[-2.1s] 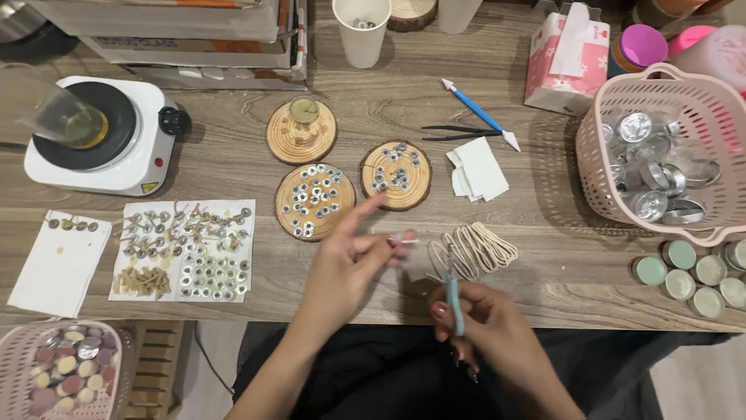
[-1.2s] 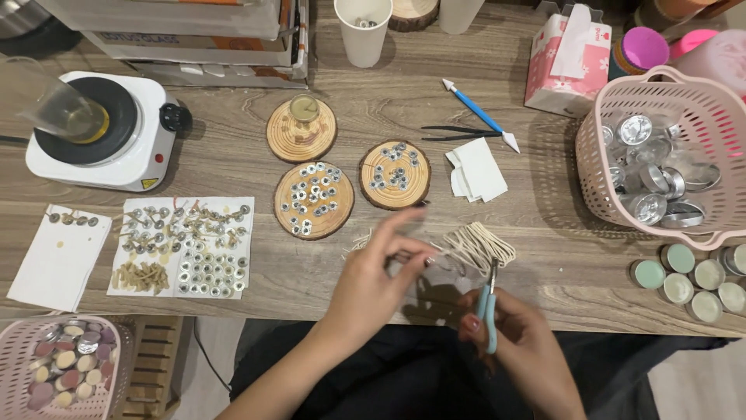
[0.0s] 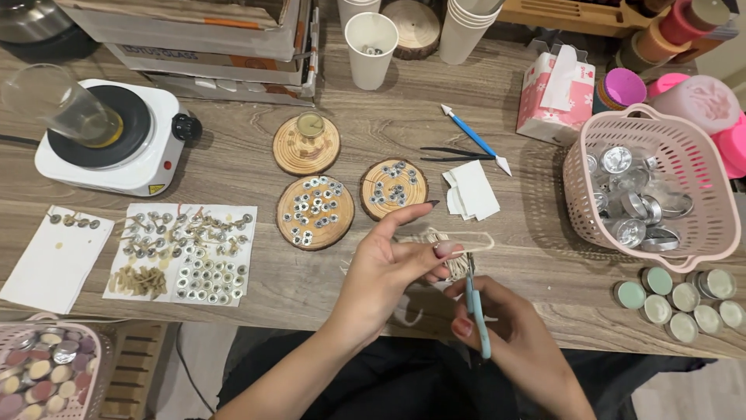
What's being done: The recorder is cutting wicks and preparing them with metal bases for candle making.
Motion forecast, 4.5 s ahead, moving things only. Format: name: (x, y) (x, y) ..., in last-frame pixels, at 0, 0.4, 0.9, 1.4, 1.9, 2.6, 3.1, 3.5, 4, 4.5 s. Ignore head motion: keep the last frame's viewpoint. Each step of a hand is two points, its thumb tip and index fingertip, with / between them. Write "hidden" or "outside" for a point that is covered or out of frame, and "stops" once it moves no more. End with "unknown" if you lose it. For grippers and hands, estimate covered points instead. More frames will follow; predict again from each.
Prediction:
light blue scissors: (474, 303) (481, 307) (479, 301) (484, 302) (505, 297) (467, 295) (531, 300) (554, 292) (552, 289) (546, 277)
bundle of white wick string: (452, 259) (452, 260) (450, 260) (453, 262) (429, 259) (425, 262) (482, 254) (503, 246) stops
left hand: (442, 250)/(430, 209) (451, 253)/(432, 202) (441, 249)/(431, 196) (455, 261)/(445, 212) (369, 253)/(366, 223) (405, 299)/(403, 265) (437, 282)/(444, 261) (470, 309)/(467, 237) (459, 284)/(446, 214) (452, 274)/(439, 207)
right hand: (453, 320)/(449, 300) (459, 325)/(455, 296) (464, 320)/(456, 303) (467, 318)/(461, 303) (485, 309)/(476, 298) (443, 303)/(454, 272) (487, 297)/(501, 287) (516, 279)/(532, 269) (511, 279)/(527, 268) (509, 271)/(521, 262)

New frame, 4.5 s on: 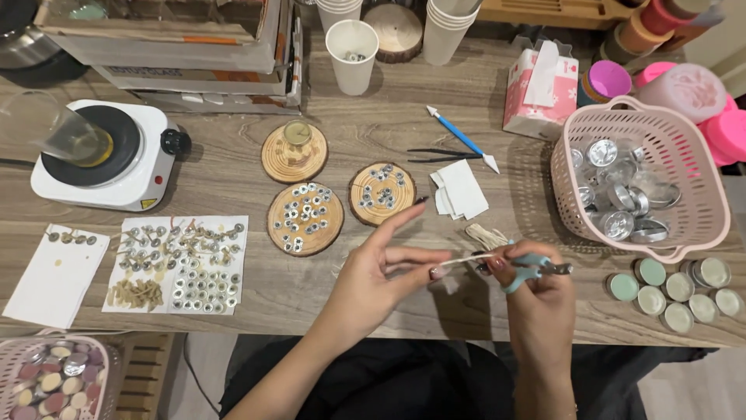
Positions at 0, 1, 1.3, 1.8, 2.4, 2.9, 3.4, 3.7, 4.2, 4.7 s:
light blue scissors: (534, 268) (519, 260) (512, 293) (440, 289) (444, 293) (456, 291) (503, 289) (484, 283) (484, 286) (478, 313)
bundle of white wick string: (486, 240) (486, 238) (488, 249) (490, 251) (489, 251) (492, 256) (491, 250) stops
left hand: (436, 270)/(423, 203) (410, 238)/(406, 198) (410, 239)/(409, 202) (408, 242)/(407, 202) (405, 246)/(406, 200) (369, 270)/(371, 228) (427, 279)/(425, 255) (435, 283)/(429, 237) (425, 274)/(411, 218) (415, 260)/(406, 222)
right hand: (497, 263)/(509, 254) (483, 265)/(530, 232) (475, 286)/(526, 259) (434, 299)/(406, 285) (429, 302)/(417, 303) (444, 304)/(424, 294) (477, 298)/(476, 271) (464, 281)/(471, 262) (464, 281)/(469, 264) (451, 315)/(462, 289)

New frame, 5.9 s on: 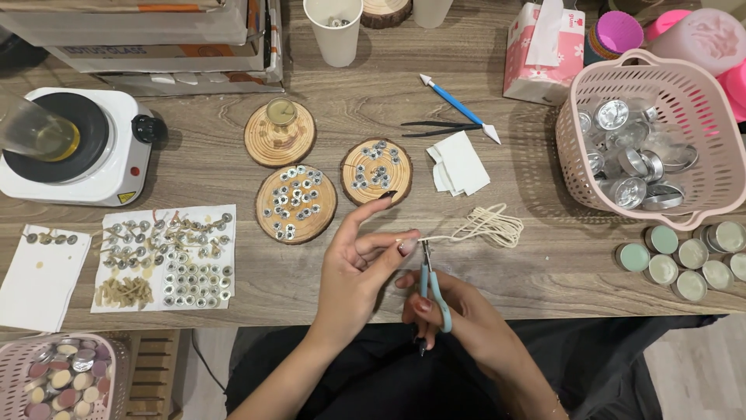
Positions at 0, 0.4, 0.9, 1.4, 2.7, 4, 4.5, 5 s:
light blue scissors: (430, 286) (432, 285) (445, 276) (520, 252) (477, 275) (444, 292) (445, 287) (473, 279)
left hand: (402, 247)/(388, 203) (404, 248)/(392, 206) (375, 253)/(373, 233) (422, 297)/(423, 263) (433, 272)/(426, 223) (416, 261)/(405, 216) (411, 252)/(402, 212) (356, 270)/(354, 248)
right hand: (415, 297)/(398, 288) (418, 296)/(400, 287) (429, 291)/(415, 283) (494, 263)/(484, 246) (441, 285)/(442, 244) (438, 311)/(412, 277) (430, 301)/(424, 307) (453, 289)/(446, 282)

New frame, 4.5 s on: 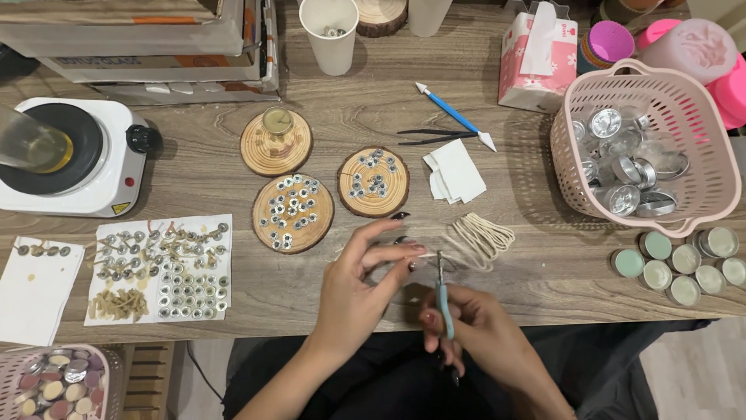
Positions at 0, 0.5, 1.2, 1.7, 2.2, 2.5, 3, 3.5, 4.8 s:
light blue scissors: (443, 299) (471, 290) (480, 305) (508, 283) (533, 287) (524, 287) (437, 316) (424, 293) (518, 282)
bundle of white wick string: (479, 239) (477, 241) (480, 242) (477, 245) (475, 247) (471, 248) (474, 248) (476, 247) (461, 257)
left hand: (409, 264)/(400, 225) (354, 282)/(352, 260) (423, 270)/(416, 230) (418, 278)/(397, 228) (442, 307)/(421, 238) (443, 290)/(430, 247) (409, 253)/(385, 204) (406, 255)/(386, 208) (437, 315)/(436, 286)
right hand: (428, 312)/(423, 318) (452, 301)/(444, 293) (456, 316)/(454, 302) (470, 289)/(465, 272) (482, 270)/(496, 262) (473, 273)/(487, 261) (415, 338)/(404, 315) (398, 314)/(398, 298) (491, 284)/(503, 263)

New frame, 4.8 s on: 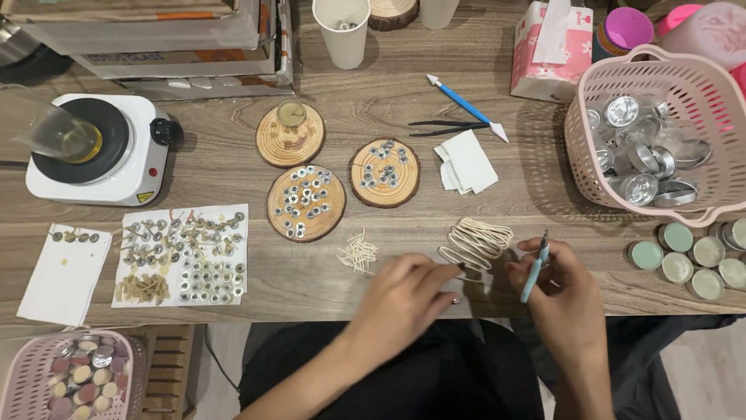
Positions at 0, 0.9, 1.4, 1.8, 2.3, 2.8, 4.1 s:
light blue scissors: (536, 268) (498, 324) (463, 307) (462, 307) (466, 303) (469, 298) (580, 266)
bundle of white wick string: (478, 243) (478, 241) (475, 242) (473, 242) (475, 241) (474, 240) (492, 250)
left hand: (453, 299)/(453, 270) (421, 246)/(408, 220) (430, 258)/(411, 223) (429, 261)/(409, 221) (437, 275)/(425, 211) (423, 256)/(415, 212) (448, 286)/(502, 227)
right hand: (508, 271)/(521, 249) (462, 341)/(472, 300) (432, 327)/(432, 289) (433, 328)/(436, 314) (437, 322)/(435, 310) (442, 307)/(442, 312) (576, 286)/(585, 270)

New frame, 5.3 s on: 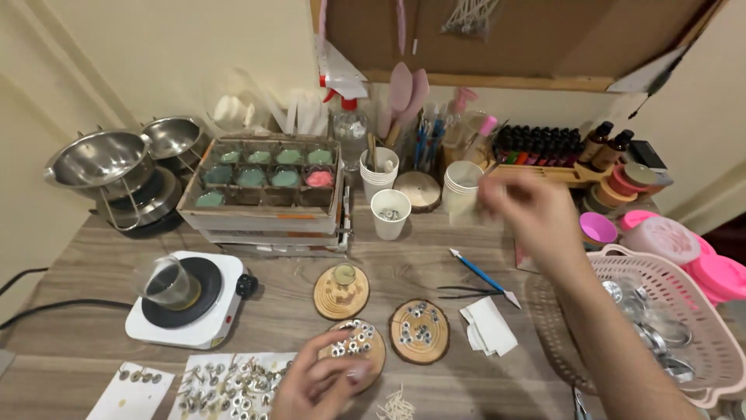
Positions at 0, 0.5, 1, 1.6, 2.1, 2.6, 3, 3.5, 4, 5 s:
short cut wick piece: hidden hidden hidden hidden hidden hidden outside (421, 395) (402, 412) (450, 359)
right hand: (487, 193)/(480, 186) (408, 116)/(408, 114) (394, 125)/(390, 111) (424, 209)/(429, 202) outside outside outside/(403, 417) (424, 410)/(427, 390) (411, 412)/(411, 406) (454, 367)/(458, 359)

